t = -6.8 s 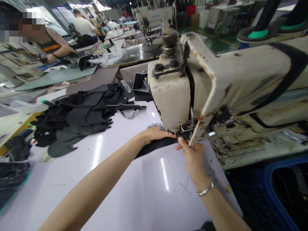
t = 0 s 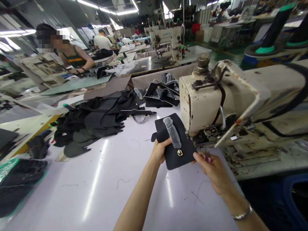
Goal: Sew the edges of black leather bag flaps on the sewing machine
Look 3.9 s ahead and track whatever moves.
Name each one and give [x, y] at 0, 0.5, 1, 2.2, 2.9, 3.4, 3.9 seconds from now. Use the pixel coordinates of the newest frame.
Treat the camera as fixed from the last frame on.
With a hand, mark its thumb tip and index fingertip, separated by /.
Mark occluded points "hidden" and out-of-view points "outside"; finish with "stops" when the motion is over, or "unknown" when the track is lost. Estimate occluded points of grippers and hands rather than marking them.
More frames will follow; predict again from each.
black leather bag flap with wrapped handle: [174, 141] [174, 134] [175, 134] [171, 134] [174, 160] [175, 160] [181, 157]
pink-handled thread snips: [206, 157] [206, 148] [203, 150] [200, 147] [206, 155] [209, 151] [211, 153]
left hand: [175, 138]/[172, 133] [176, 130]/[174, 125] [179, 132]/[177, 128] [174, 133]/[170, 130] [181, 160]/[173, 159] [182, 155]/[180, 157] [183, 143]/[187, 139]
right hand: [194, 153]/[193, 164] [191, 145]/[191, 153] [190, 145]/[190, 156] [187, 140]/[190, 150] [193, 150]/[196, 160] [193, 148]/[196, 156] [199, 148]/[200, 152]

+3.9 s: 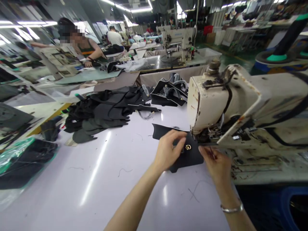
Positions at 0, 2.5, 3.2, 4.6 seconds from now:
pink-handled thread snips: [211, 153] [212, 158] [212, 159] [212, 162]
left hand: [185, 140]/[189, 137] [198, 177]/[203, 176] [193, 159]/[196, 167] [185, 154]/[183, 142]
right hand: [200, 148]/[200, 152] [202, 154]/[200, 159] [200, 157]/[201, 166] [198, 157]/[202, 170]

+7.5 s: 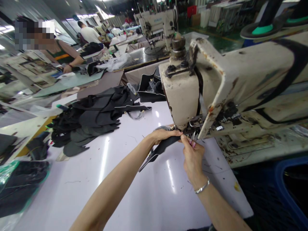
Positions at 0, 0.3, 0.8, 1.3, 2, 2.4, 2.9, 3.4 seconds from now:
black leather bag flap with wrapped handle: [161, 147] [172, 168] [197, 169] [196, 162] [194, 166] [193, 166] [194, 168] [193, 163]
pink-handled thread snips: [193, 141] [197, 144] [206, 143] [205, 141] [207, 150] [207, 150] [206, 149] [209, 146]
left hand: [185, 134]/[181, 134] [183, 134]/[183, 143] [184, 136]/[189, 141] [182, 132]/[186, 135] [178, 165]/[181, 158] [191, 157]/[194, 155] [189, 151]/[190, 149] [184, 141]/[188, 141]
right hand: [182, 135]/[185, 147] [183, 137]/[186, 147] [189, 146]/[190, 146] [187, 143]/[189, 143] [189, 155]/[187, 154] [190, 153]/[192, 156] [195, 149]/[193, 153] [193, 146]/[200, 156]

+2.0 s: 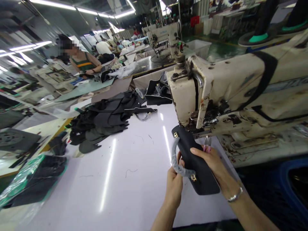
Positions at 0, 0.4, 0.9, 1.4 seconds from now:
left hand: [181, 159]/[184, 154] [193, 152]/[196, 151] [191, 146]/[193, 146] [186, 137]/[190, 138]
right hand: [190, 149]/[189, 149] [192, 149]/[194, 153] [197, 145]/[195, 149] [195, 143]/[202, 151]

